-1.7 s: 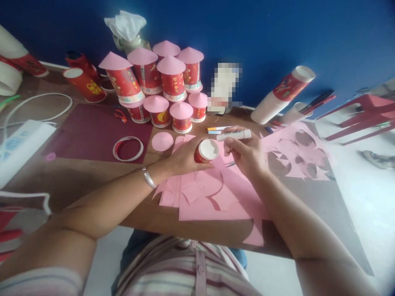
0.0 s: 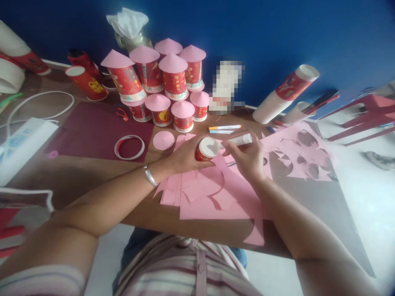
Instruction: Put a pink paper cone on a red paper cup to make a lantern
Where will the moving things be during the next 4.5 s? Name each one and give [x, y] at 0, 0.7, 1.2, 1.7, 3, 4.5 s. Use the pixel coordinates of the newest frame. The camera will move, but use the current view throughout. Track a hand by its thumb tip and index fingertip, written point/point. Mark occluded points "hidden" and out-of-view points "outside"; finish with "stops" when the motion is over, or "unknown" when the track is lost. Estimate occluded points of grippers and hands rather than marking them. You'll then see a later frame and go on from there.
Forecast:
white glue tube: [238, 141] [238, 141] [241, 136] [230, 132] [222, 126] [223, 126]
left hand: [218, 167]/[214, 142] [217, 169]/[218, 141] [215, 168]/[217, 142] [213, 166]/[215, 146] [212, 165]/[212, 150] [212, 166]/[213, 151]
right hand: [219, 140]/[230, 143] [220, 140]/[231, 142] [220, 135]/[231, 138] [211, 136]/[225, 136] [206, 132]/[218, 131] [205, 132]/[214, 131]

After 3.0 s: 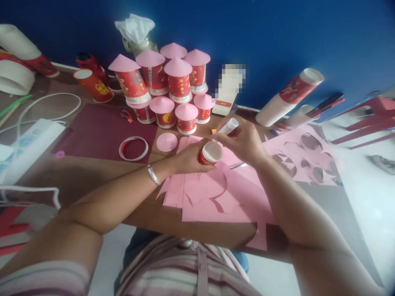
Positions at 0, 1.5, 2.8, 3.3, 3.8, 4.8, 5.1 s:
white glue tube: [226, 129] [227, 129] [214, 136] [223, 135] [220, 136] [246, 151] [245, 149]
left hand: [215, 167]/[215, 152] [215, 168]/[216, 154] [216, 169]/[218, 151] [216, 170]/[218, 152] [216, 170]/[218, 149] [216, 166]/[216, 144] [218, 169]/[216, 144]
right hand: [210, 135]/[222, 134] [209, 135]/[218, 134] [200, 142]/[207, 143] [207, 142]/[214, 139] [204, 142]/[209, 138] [235, 147]/[242, 148] [231, 145]/[238, 148]

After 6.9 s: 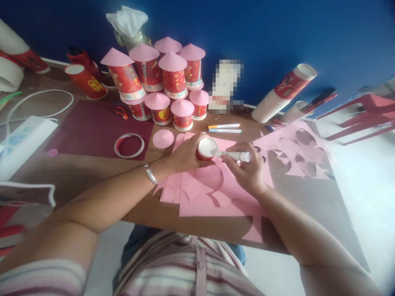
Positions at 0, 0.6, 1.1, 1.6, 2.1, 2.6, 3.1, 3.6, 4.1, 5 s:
white glue tube: [236, 156] [241, 151] [238, 141] [240, 136] [232, 134] [228, 130] [230, 130] [241, 136] [241, 170] [230, 173]
right hand: [222, 154]/[229, 154] [229, 148]/[235, 149] [228, 138]/[232, 143] [227, 133]/[233, 139] [217, 133]/[225, 137] [212, 130]/[223, 135] [215, 129]/[224, 134] [227, 134]/[233, 137] [229, 169]/[232, 166] [218, 170]/[221, 166]

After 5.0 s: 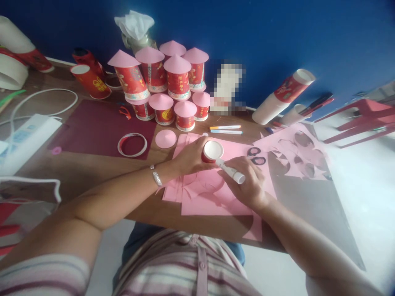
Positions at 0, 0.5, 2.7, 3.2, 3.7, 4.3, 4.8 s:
white glue tube: [231, 172] [226, 176] [218, 132] [223, 129] [219, 127] [227, 128] [237, 136]
left hand: [222, 168]/[212, 146] [220, 166]/[211, 146] [217, 163]/[220, 149] unknown
right hand: [220, 169]/[223, 165] [217, 172]/[218, 166] [208, 137]/[214, 132] [212, 134]/[219, 131] [211, 131]/[218, 129] [217, 132]/[225, 133] [223, 138]/[232, 141]

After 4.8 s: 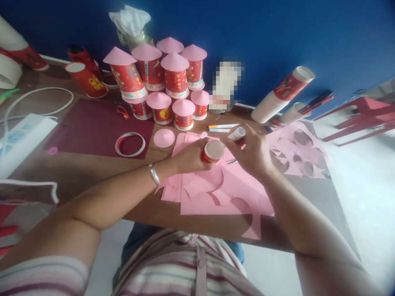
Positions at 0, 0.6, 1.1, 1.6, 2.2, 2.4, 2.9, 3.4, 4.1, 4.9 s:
white glue tube: [236, 135] [240, 135] [227, 129] [207, 121] [211, 127] [211, 125] [216, 123] [219, 122] [217, 123] [224, 119]
left hand: [216, 162]/[218, 150] [217, 168]/[216, 142] [214, 138]/[211, 123] [213, 128]/[205, 122] [214, 133]/[208, 128] [213, 132]/[207, 126] [216, 129]/[211, 124] [218, 127]/[213, 124] [215, 130]/[214, 120] [212, 125]/[212, 119]
right hand: [222, 137]/[231, 140] [233, 134]/[239, 133] [235, 124]/[227, 128] [222, 117]/[218, 122] [223, 126]/[220, 125] [221, 128]/[223, 124] [224, 127]/[223, 123] [233, 118]/[223, 122] [231, 121]/[225, 122] [233, 120]/[230, 121]

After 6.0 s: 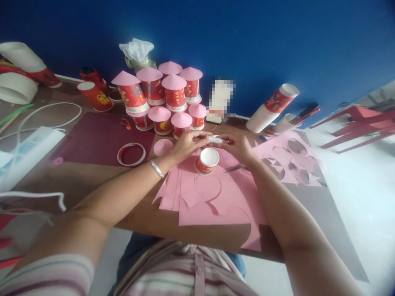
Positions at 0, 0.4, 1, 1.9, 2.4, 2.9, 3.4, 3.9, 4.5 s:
white glue tube: [217, 140] [225, 137] [237, 134] stops
pink paper cone: [163, 147] [163, 147] [164, 149] [168, 145] [211, 154] [210, 144] [210, 155] stops
left hand: [212, 140]/[212, 135] [205, 139]/[207, 138] [161, 157]/[169, 139] [168, 144]/[173, 143] [207, 155]/[208, 151] [199, 119]/[203, 127] [204, 149]/[199, 142] stops

